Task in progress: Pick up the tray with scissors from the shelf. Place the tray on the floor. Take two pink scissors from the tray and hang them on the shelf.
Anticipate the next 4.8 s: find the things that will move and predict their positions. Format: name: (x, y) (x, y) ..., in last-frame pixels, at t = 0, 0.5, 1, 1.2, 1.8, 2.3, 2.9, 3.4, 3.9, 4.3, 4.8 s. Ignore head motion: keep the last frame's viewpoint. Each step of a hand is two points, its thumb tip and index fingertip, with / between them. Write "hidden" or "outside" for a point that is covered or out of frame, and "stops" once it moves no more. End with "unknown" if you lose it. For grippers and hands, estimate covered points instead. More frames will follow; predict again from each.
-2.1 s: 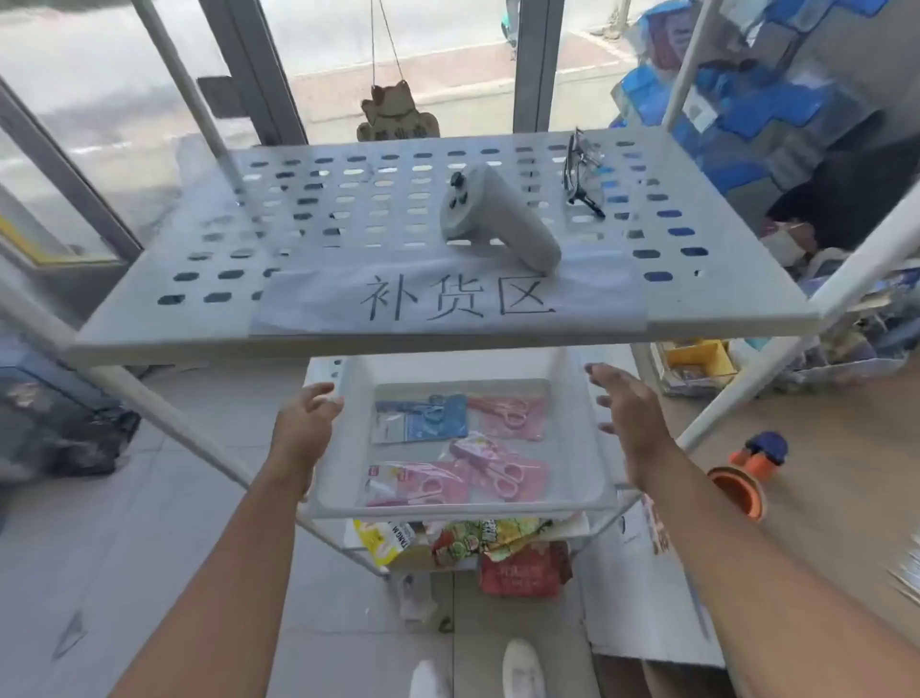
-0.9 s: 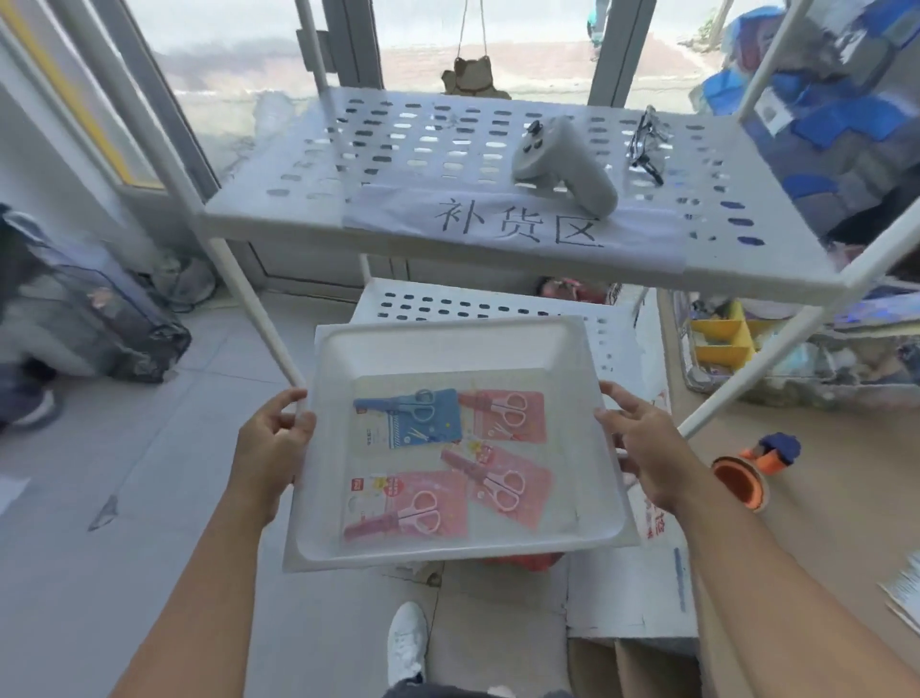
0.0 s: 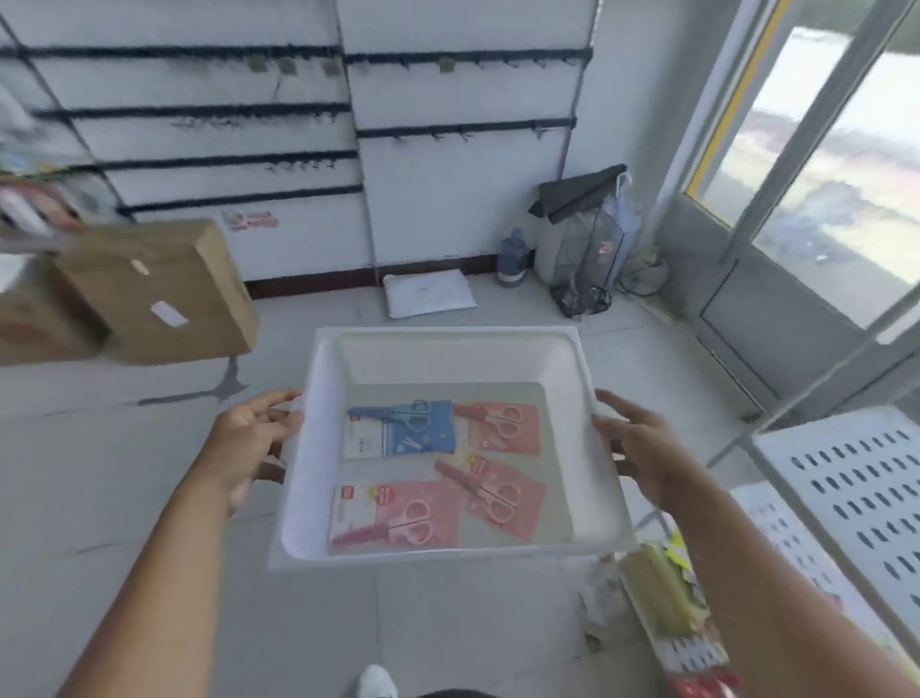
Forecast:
white plastic tray: (451, 446) (187, 361) (132, 266) (102, 238) (26, 171) (49, 149) (83, 182) (115, 207) (109, 194) stops
pink scissors pack: (395, 515) (154, 442) (119, 335) (91, 302) (13, 218) (35, 185) (68, 210) (100, 237) (106, 237) (106, 237) (124, 244)
pink scissors pack: (490, 496) (235, 388) (180, 287) (148, 259) (66, 195) (82, 173) (111, 208) (141, 235) stops
blue scissors pack: (400, 429) (140, 370) (92, 287) (65, 260) (7, 189) (35, 165) (81, 194) (111, 221) stops
pink scissors pack: (496, 427) (235, 339) (170, 258) (139, 233) (74, 177) (93, 161) (130, 199) (156, 226) stops
left hand: (303, 416)/(308, 393) (0, 375)/(2, 356) outside outside outside outside (22, 185)/(33, 175) (60, 214)/(68, 207) (77, 206)/(82, 209) (117, 223)/(115, 227) (134, 231)/(105, 245)
right hand: (595, 420)/(590, 390) (314, 308)/(310, 294) (225, 218)/(215, 208) (192, 197)/(179, 188) (109, 144)/(95, 138) (122, 132)/(109, 126) (147, 177)/(143, 172) (169, 202)/(174, 199) (134, 193)/(135, 192) (137, 215)/(142, 217) (145, 231)/(158, 231)

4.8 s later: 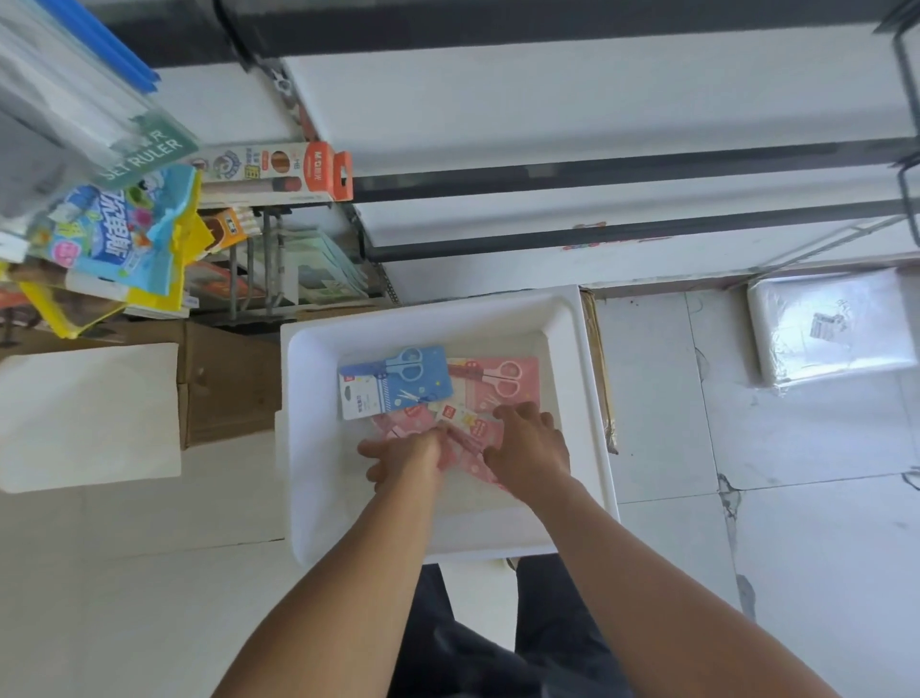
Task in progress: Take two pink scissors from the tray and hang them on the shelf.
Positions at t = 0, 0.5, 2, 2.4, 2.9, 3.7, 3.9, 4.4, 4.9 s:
left hand: (445, 420)/(374, 447) (416, 454)/(408, 438) unknown
right hand: (492, 448)/(497, 407) (475, 458)/(486, 413) unknown

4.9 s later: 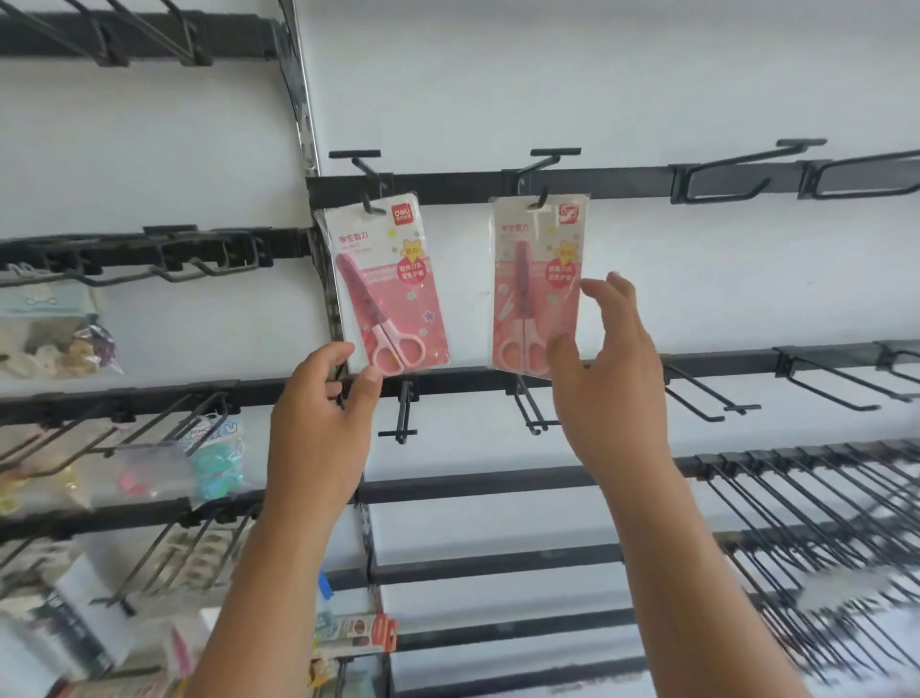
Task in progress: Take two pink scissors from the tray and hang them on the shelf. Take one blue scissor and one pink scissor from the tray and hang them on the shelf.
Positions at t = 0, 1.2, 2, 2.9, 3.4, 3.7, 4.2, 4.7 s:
blue scissors pack: outside outside outside outside outside outside outside (443, 638)
pink scissors pack: outside outside outside outside outside outside (465, 691) (557, 590)
left hand: (372, 362)/(354, 339) outside outside outside outside outside outside/(377, 687) (432, 620)/(432, 590)
right hand: (563, 324)/(580, 276) outside outside outside outside outside (469, 688)/(464, 683) (559, 591)/(560, 582)

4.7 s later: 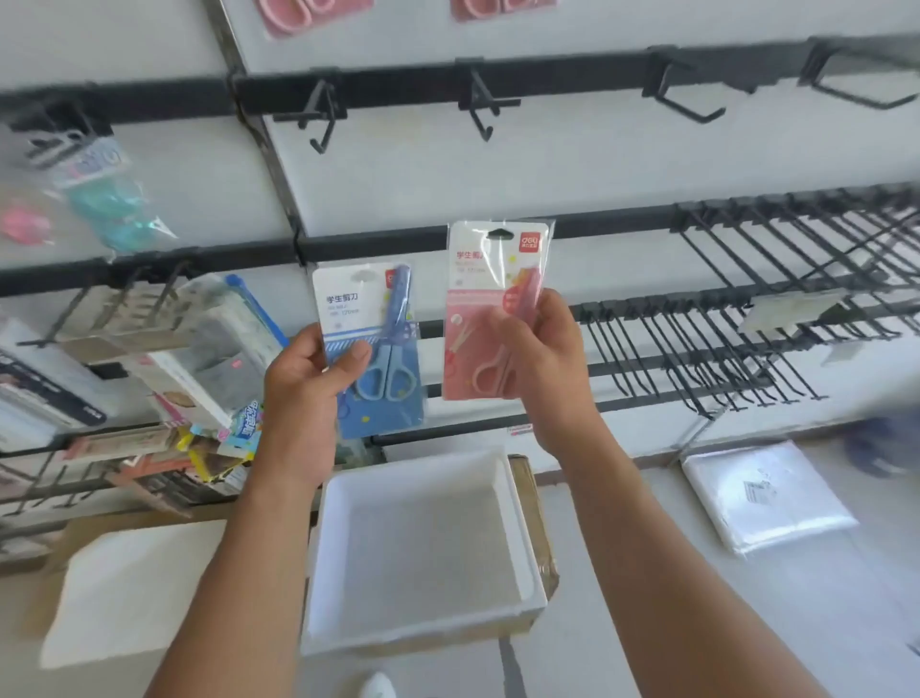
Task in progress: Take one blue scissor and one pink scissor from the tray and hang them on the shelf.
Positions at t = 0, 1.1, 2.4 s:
blue scissors pack: (371, 350) outside outside
pink scissors pack: (493, 311) outside outside
left hand: (367, 344)/(365, 318) outside outside
right hand: (496, 313)/(500, 308) outside outside

